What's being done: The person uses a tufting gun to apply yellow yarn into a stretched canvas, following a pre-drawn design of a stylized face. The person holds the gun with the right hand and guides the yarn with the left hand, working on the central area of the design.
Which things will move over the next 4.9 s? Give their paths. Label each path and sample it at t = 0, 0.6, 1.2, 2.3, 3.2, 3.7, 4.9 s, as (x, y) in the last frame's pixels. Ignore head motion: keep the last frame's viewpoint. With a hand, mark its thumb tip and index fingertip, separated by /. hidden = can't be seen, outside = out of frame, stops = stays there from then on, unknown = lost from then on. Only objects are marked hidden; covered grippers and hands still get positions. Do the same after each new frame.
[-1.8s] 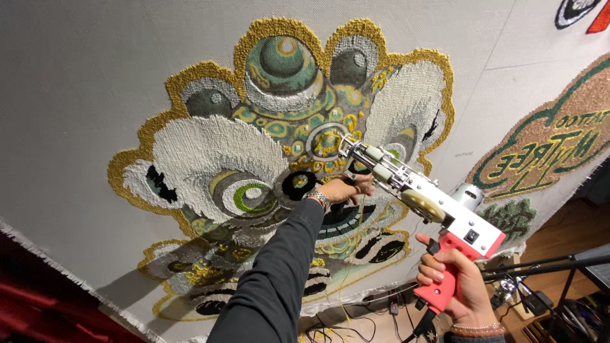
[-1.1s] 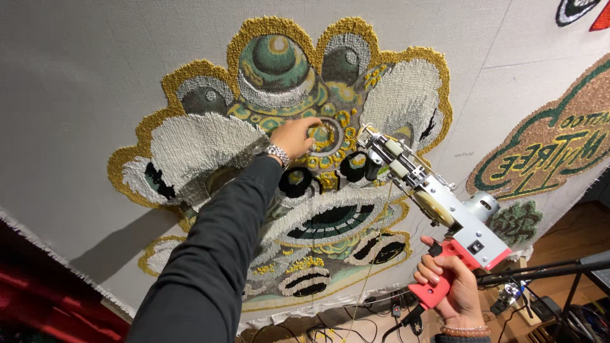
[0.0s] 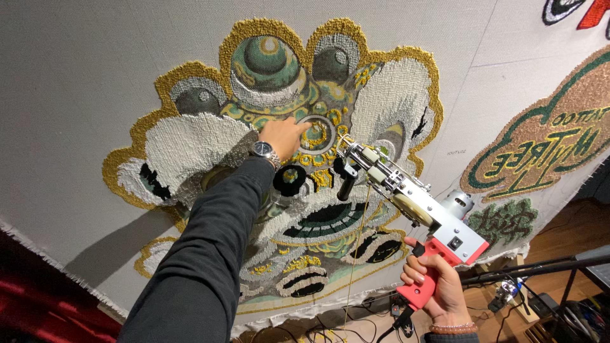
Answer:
red and silver tufting gun: (418, 202) (417, 192) (422, 199) (410, 183) (386, 171) (371, 170) (407, 181)
left hand: (296, 136)/(309, 124) (353, 198)/(340, 172) (356, 213)/(362, 214) (350, 190)/(347, 195) (334, 173)/(325, 180) (323, 164)/(314, 171) (354, 179)/(354, 172)
right hand: (423, 258)/(406, 241) (439, 248)/(417, 235) (443, 249)/(423, 237) (421, 230)/(405, 220) (390, 212)/(383, 205) (372, 212)/(371, 211) (414, 228)/(404, 225)

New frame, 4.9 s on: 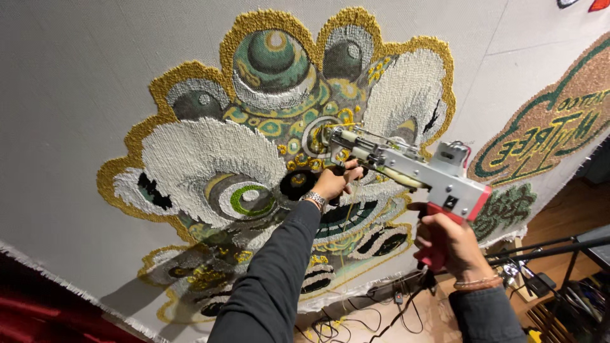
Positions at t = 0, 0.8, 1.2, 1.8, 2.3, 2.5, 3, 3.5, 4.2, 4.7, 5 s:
red and silver tufting gun: (417, 171) (418, 180) (409, 173) (387, 162) (385, 161) (385, 162) (394, 165) (432, 181) (414, 179) (406, 173) (385, 165)
left hand: (360, 171)/(358, 164) (359, 181)/(360, 185) (354, 179)/(356, 182) (335, 164)/(329, 172) (336, 155)/(329, 170) (335, 155)/(329, 170) (341, 160)/(330, 165) (369, 173)/(372, 174) (356, 182)/(357, 185) (351, 177)/(351, 178) (338, 165)/(331, 169)
right hand: (429, 220)/(417, 216) (436, 224)/(416, 216) (428, 219)/(410, 213) (396, 203)/(388, 198) (393, 200)/(386, 198) (393, 202)/(385, 199) (400, 205)/(395, 209) (447, 229)/(426, 219) (431, 226)/(412, 217) (421, 219)/(403, 210) (395, 208)/(388, 205)

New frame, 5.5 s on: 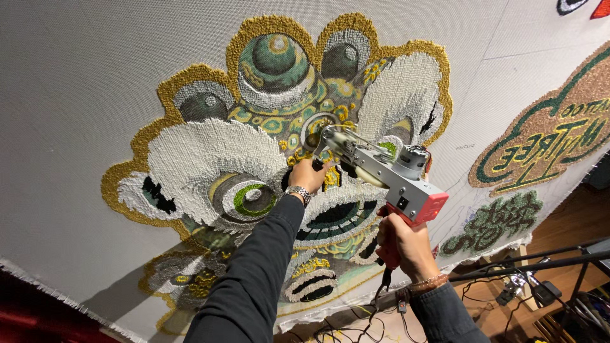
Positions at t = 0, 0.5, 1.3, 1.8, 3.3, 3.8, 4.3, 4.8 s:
red and silver tufting gun: (383, 173) (382, 173) (429, 195) (422, 195) (380, 176) (387, 177) (423, 188) (436, 204)
left hand: (328, 165)/(315, 172) (328, 166)/(319, 173) (370, 189)/(373, 189) (359, 192)/(367, 193) (334, 168)/(313, 173) (339, 167)/(314, 166) (367, 182)/(365, 171) (378, 186)/(373, 182)
right hand: (387, 215)/(381, 214) (387, 218)/(379, 214) (446, 248)/(424, 237) (438, 243)/(417, 235) (383, 218)/(375, 216) (389, 219)/(380, 215) (436, 239)/(414, 228) (448, 257)/(425, 242)

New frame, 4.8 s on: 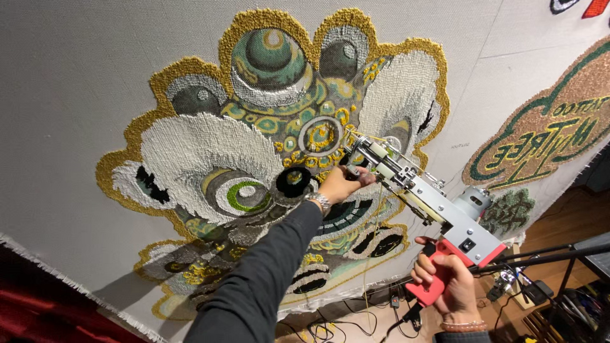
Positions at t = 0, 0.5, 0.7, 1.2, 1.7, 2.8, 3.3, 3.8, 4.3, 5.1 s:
red and silver tufting gun: (431, 202) (432, 205) (431, 204) (428, 203) (427, 204) (427, 204) (420, 195) (416, 188) (392, 204) (367, 215)
left hand: (373, 182)/(369, 177) (323, 135)/(317, 136) (320, 132)/(317, 136) (324, 148)/(320, 153) (319, 140)/(317, 124) (335, 179)/(326, 180) (359, 189)/(360, 185) (359, 187)/(357, 176) (331, 209)/(331, 207) (311, 231)/(305, 242)
right hand: (440, 256)/(418, 240) (439, 261)/(417, 244) (439, 262)/(418, 245) (438, 261)/(417, 245) (436, 261)/(415, 243) (435, 259)/(414, 243) (433, 248)/(412, 235) (437, 241)/(414, 229) (420, 228)/(411, 239) (395, 236)/(389, 245)

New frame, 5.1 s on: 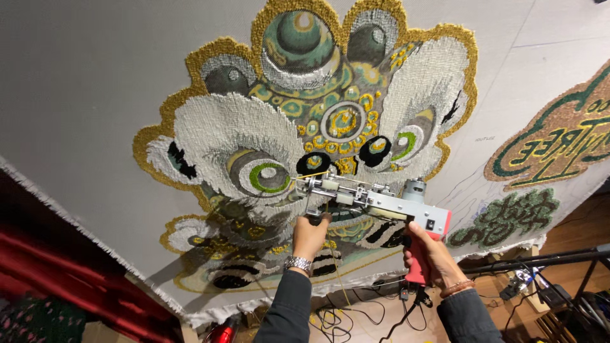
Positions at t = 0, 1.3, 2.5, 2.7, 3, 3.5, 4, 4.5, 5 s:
red and silver tufting gun: (384, 203) (396, 197) (312, 188) (307, 192) (306, 199) (327, 204) (372, 209) (392, 201) (418, 185)
yellow yarn strand: (337, 248) (337, 248) (443, 205) (397, 195) (471, 178) (406, 234) (342, 230) stops
left hand: (327, 216)/(321, 227) (337, 222)/(339, 234) (275, 214)/(280, 216) (269, 218)/(275, 216) (268, 219)/(275, 220) (283, 219)/(290, 218) (318, 228)/(319, 232) (341, 218)/(332, 232) (342, 192)/(337, 204)
right hand: (412, 225)/(405, 235) (432, 245)/(400, 234) (547, 145)/(520, 151) (545, 127)/(519, 132) (480, 151)/(470, 158) (456, 205)/(458, 212) (413, 233)/(403, 235) (416, 234)/(413, 240) (429, 220)/(437, 224)

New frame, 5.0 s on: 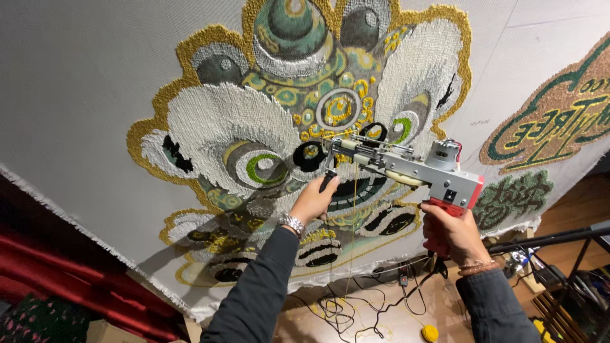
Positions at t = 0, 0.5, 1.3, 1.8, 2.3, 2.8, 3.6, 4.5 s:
red and silver tufting gun: (413, 171) (399, 161) (397, 159) (368, 157) (356, 154) (355, 153) (354, 150) (357, 147)
left hand: (337, 181)/(333, 193) (327, 170)/(325, 181) (325, 167)/(320, 181) (303, 153)/(297, 154) (297, 145)/(290, 143) (295, 143)/(287, 144) (292, 138)/(283, 140) (291, 136)/(282, 137)
right hand: (424, 205)/(432, 209) (415, 200)/(419, 204) (410, 199)/(414, 198) (379, 191)/(387, 176) (383, 186)/(388, 171) (380, 186)/(385, 173) (366, 187)/(365, 171) (360, 189)/(365, 194)

